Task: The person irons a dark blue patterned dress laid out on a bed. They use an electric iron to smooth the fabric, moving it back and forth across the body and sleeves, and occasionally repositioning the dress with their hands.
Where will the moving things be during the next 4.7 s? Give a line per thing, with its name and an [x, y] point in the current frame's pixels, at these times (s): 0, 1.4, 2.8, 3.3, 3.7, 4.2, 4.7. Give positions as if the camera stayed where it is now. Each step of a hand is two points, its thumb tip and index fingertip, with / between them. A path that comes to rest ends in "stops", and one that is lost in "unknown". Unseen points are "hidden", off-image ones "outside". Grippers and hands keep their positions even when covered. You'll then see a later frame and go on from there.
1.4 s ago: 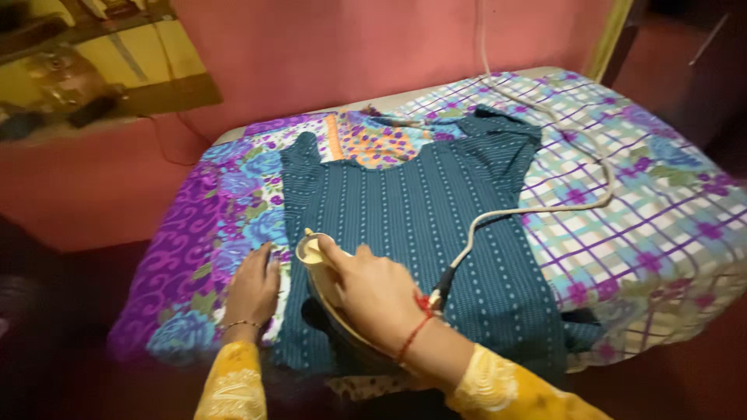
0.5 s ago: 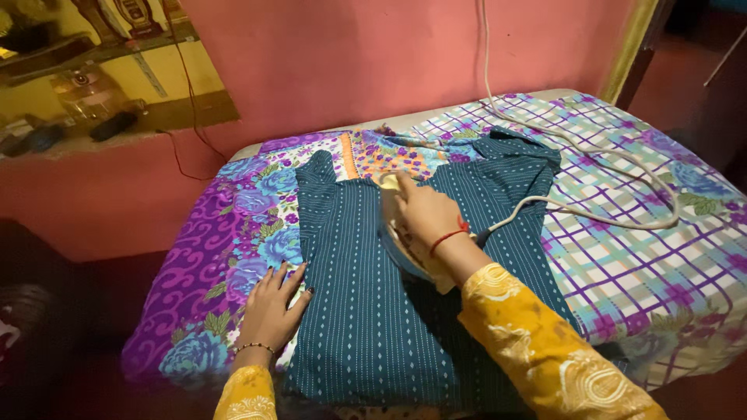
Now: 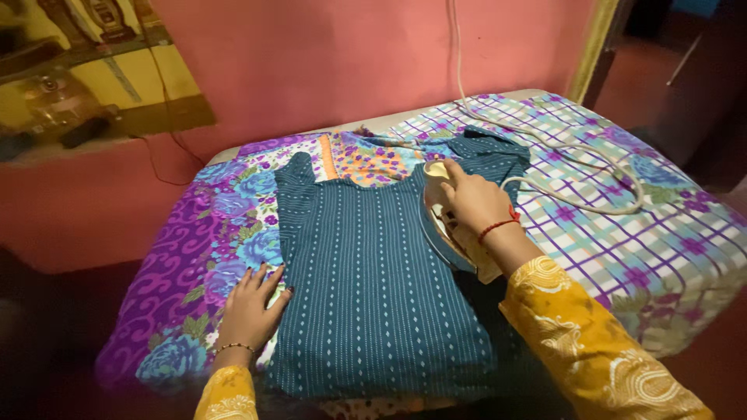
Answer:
cream corded electric iron: [455, 224] [477, 238] [470, 233] [476, 274] [447, 259] [371, 228] [348, 200]
left hand: [288, 292]/[280, 265] [315, 259]/[306, 233] [305, 265]/[297, 241] [291, 311]/[284, 270] [282, 301]/[278, 263] [304, 305]/[284, 262] [300, 297]/[282, 258]
right hand: [446, 187]/[449, 164] [460, 196]/[472, 174] [469, 219]/[457, 175] [459, 250]/[429, 223] [425, 238]/[430, 225] [345, 195]/[361, 186] [335, 162]/[345, 156]

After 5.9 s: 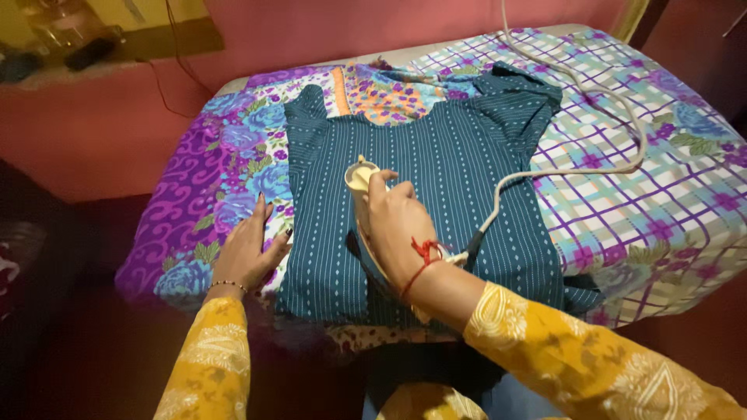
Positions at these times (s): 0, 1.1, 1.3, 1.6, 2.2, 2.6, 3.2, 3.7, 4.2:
cream corded electric iron: [388, 239] [365, 153] [362, 143] [368, 150] [417, 210] [486, 240] [469, 183] [460, 129] [466, 153]
left hand: [285, 238]/[258, 194] [295, 252]/[290, 210] [294, 251]/[293, 211] [294, 254]/[293, 214] [290, 252]/[288, 214] [284, 252]/[286, 219] [302, 221]/[294, 186] [302, 216]/[294, 186] [291, 212]/[290, 185]
right hand: [375, 208]/[392, 176] [347, 115]/[360, 103] [343, 105]/[357, 93] [352, 118]/[350, 94] [405, 180]/[391, 139] [478, 202]/[477, 159] [462, 151]/[457, 111] [452, 97]/[451, 67] [462, 126]/[457, 80]

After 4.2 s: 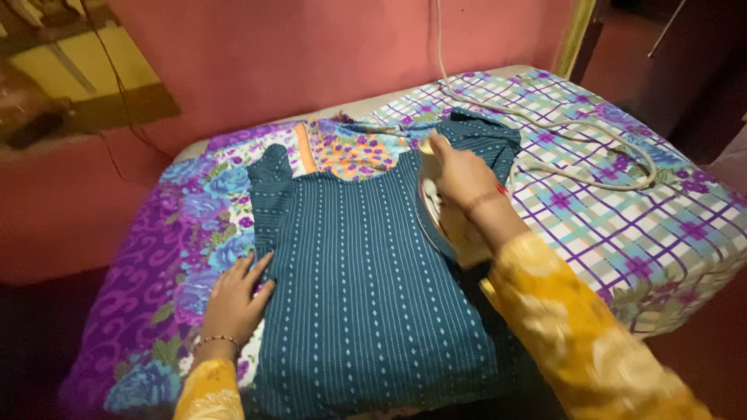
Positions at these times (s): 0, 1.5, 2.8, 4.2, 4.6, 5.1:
cream corded electric iron: [451, 204] [455, 195] [459, 316] [368, 203] [379, 252] [387, 313]
right hand: [443, 178]/[433, 134] [446, 169]/[432, 131] [451, 294]/[424, 230] [359, 173]/[341, 143] [369, 223]/[350, 184] [359, 289]/[349, 237]

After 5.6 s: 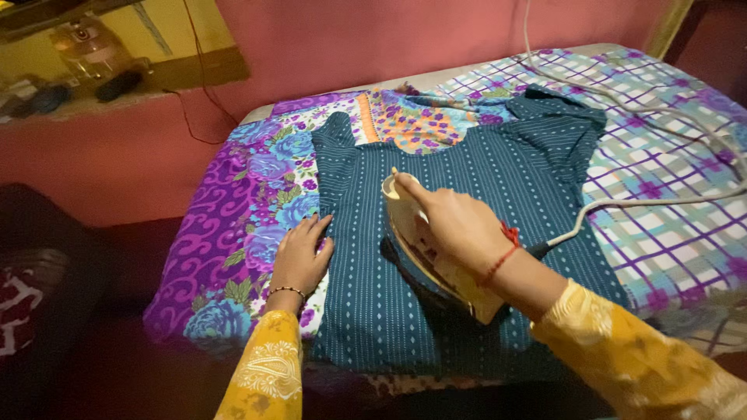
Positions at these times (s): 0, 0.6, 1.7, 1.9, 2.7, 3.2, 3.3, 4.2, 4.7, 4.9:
cream corded electric iron: [438, 251] [396, 176] [425, 294] [424, 289] [374, 228] [417, 278] [438, 286] [573, 238] [524, 168] [514, 155]
left hand: [329, 241]/[327, 217] [331, 237]/[329, 215] [321, 235]/[325, 218] [317, 233]/[324, 215] [310, 232]/[315, 205] [338, 250]/[327, 215] [339, 253]/[327, 217] [327, 252]/[323, 220] stops
right hand: [426, 221]/[401, 173] [387, 148]/[366, 120] [411, 272]/[394, 211] [404, 265]/[392, 206] [356, 202]/[349, 160] [388, 248]/[380, 207] [410, 256]/[401, 211] [559, 189]/[557, 153] [510, 123]/[515, 98] [500, 112]/[506, 90]

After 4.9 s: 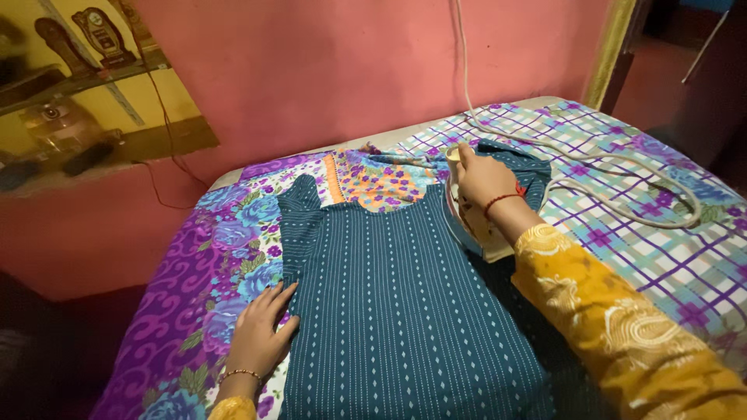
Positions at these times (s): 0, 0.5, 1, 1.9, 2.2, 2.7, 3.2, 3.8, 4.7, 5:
cream corded electric iron: [479, 204] [486, 225] [504, 307] [469, 290] [426, 238] [421, 245] [431, 344] [405, 355] [358, 233] [362, 265]
right hand: [460, 166]/[463, 145] [467, 186]/[467, 161] [488, 260]/[480, 219] [461, 260]/[441, 210] [418, 209]/[403, 175] [402, 216]/[400, 177] [412, 327]/[404, 261] [388, 333]/[375, 270] [344, 204]/[337, 173] [353, 236]/[344, 197]

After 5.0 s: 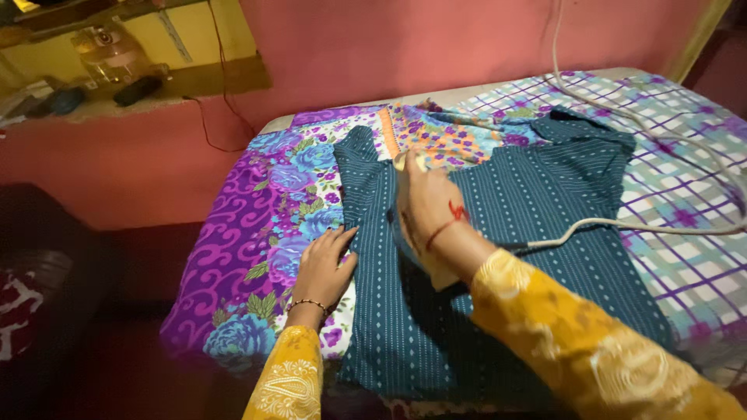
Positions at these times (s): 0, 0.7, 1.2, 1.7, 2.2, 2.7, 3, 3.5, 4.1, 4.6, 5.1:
cream corded electric iron: [423, 219] [431, 332] [403, 286] [383, 235] [405, 274] [474, 344] [470, 332] [437, 250] [430, 227] [519, 301] [570, 313]
left hand: [352, 254]/[352, 228] [332, 248]/[324, 213] [333, 249]/[323, 215] [342, 245]/[325, 216] [338, 242]/[328, 221] [353, 256]/[329, 220] [348, 256]/[343, 224] [350, 257]/[347, 230] [361, 265]/[343, 232] [350, 263]/[343, 234] [347, 264]/[340, 235]
right hand: [416, 189]/[412, 147] [418, 293]/[416, 239] [382, 246]/[382, 203] [369, 206]/[366, 168] [388, 247]/[378, 201] [442, 316]/[428, 255] [444, 290]/[429, 240] [415, 210]/[408, 179] [412, 191]/[412, 159] [497, 265]/[478, 222] [550, 269]/[533, 223]

